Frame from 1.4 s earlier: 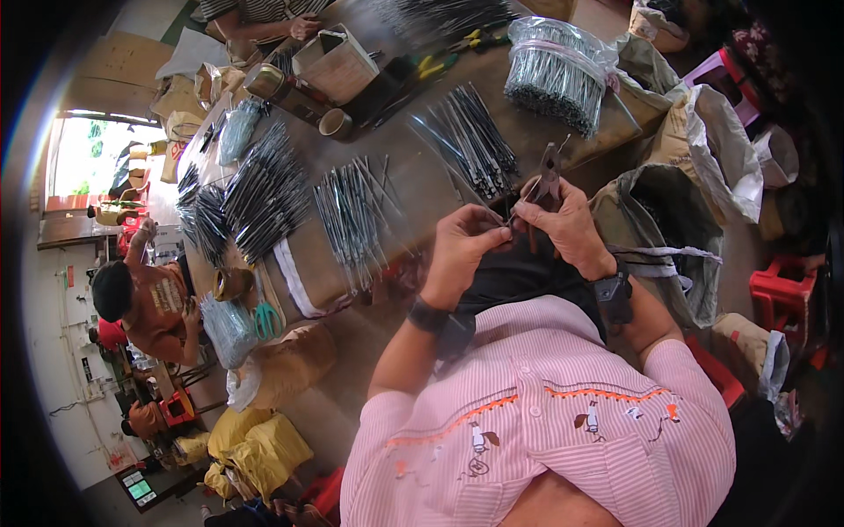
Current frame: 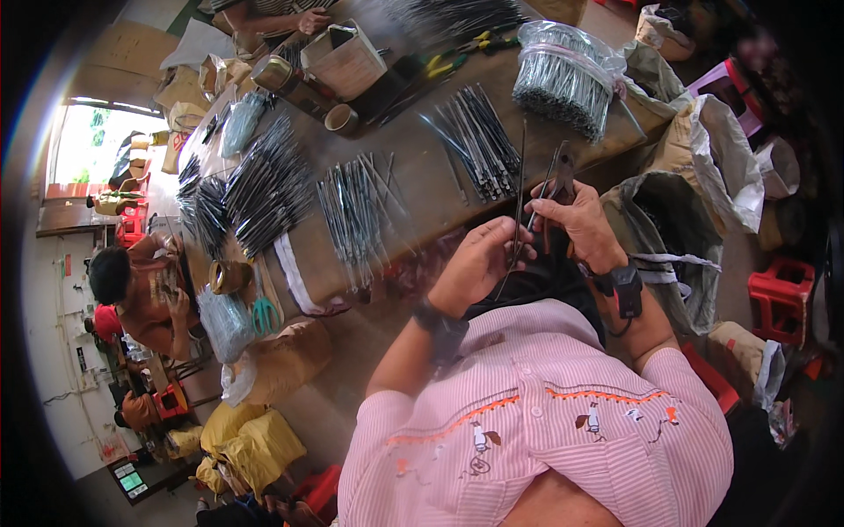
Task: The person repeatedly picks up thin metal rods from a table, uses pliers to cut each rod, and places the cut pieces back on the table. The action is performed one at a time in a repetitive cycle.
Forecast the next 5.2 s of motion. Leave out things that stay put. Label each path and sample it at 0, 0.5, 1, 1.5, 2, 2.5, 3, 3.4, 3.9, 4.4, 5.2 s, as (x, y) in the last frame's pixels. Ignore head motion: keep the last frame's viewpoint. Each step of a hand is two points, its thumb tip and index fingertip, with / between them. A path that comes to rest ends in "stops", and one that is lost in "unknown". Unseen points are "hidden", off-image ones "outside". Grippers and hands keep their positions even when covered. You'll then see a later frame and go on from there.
metal pliers: (561, 187) (568, 203) (548, 229) (541, 226) (530, 215) (541, 199) (553, 204) (540, 211) (537, 213) (616, 188) (636, 158)
hinged two-piece metal rod: (520, 211) (517, 210) (520, 207) (508, 211) (500, 218) (401, 190) (395, 200) (395, 200) hidden hidden hidden
flat metal rod: (455, 175) (455, 175) (455, 175) (455, 175) (455, 175) (455, 175) (455, 175) (455, 175) (455, 175) (441, 181) (433, 192)
left hand: (516, 231)/(518, 229) (512, 226)/(513, 216) (506, 225)/(510, 211) (502, 225)/(505, 214) (497, 224)/(501, 214) (404, 213)/(402, 197) (401, 206)/(394, 183) (404, 208)/(394, 180) (459, 195)/(452, 185) (436, 198)/(431, 190) (426, 230)/(432, 219)
right hand: (538, 202)/(536, 195) (564, 192)/(546, 202) (560, 259)/(538, 221) (555, 248)/(544, 230) (543, 244)/(534, 229) (548, 231)/(528, 202) (556, 236)/(536, 207) (545, 244)/(527, 219) (542, 246)/(524, 222) (619, 198)/(600, 191) (626, 152)/(621, 157)

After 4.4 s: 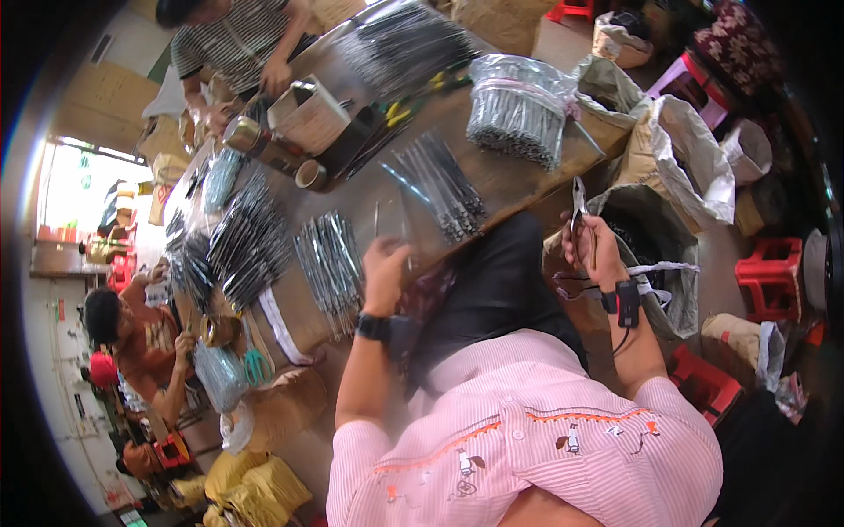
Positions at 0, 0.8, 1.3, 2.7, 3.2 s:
metal pliers: (578, 211) (595, 177) (583, 172) (517, 222) (509, 236)
flat metal rod: (404, 231) (392, 244) (407, 235) (454, 265) (438, 294)
thin metal wire rod: hidden (577, 165) (567, 166) (490, 251) (486, 268)
left hand: (405, 245)/(400, 238) (396, 278)/(401, 266) (425, 286)/(419, 273) (481, 302)/(480, 283) (477, 278)/(475, 280)
right hand: (582, 221)/(563, 216) (585, 173)/(581, 180) (570, 160)/(567, 164) (495, 242)/(491, 234) (486, 257)/(485, 248)

